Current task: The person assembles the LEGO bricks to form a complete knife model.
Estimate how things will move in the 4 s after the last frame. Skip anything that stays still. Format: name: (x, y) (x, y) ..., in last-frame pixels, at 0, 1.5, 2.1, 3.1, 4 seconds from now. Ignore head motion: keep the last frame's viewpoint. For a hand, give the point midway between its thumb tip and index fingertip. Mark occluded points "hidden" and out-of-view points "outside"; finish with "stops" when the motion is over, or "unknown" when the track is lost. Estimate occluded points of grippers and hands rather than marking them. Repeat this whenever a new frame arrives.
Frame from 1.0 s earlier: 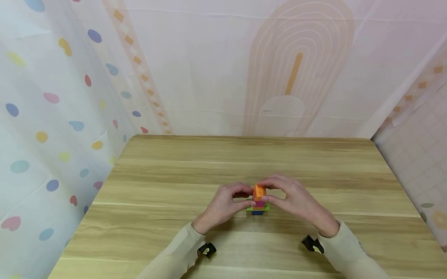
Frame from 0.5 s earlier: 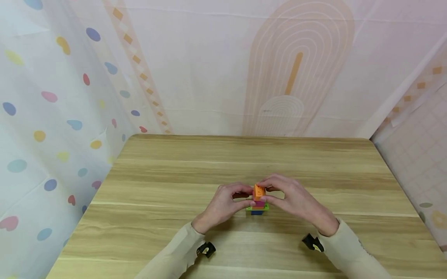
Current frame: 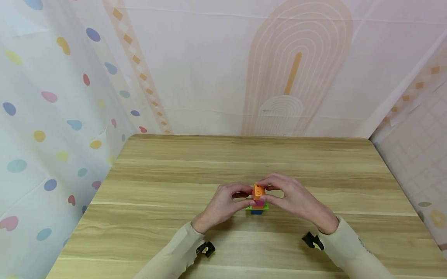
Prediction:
left hand: (245, 197) (245, 196) (246, 195) (242, 185) (238, 177)

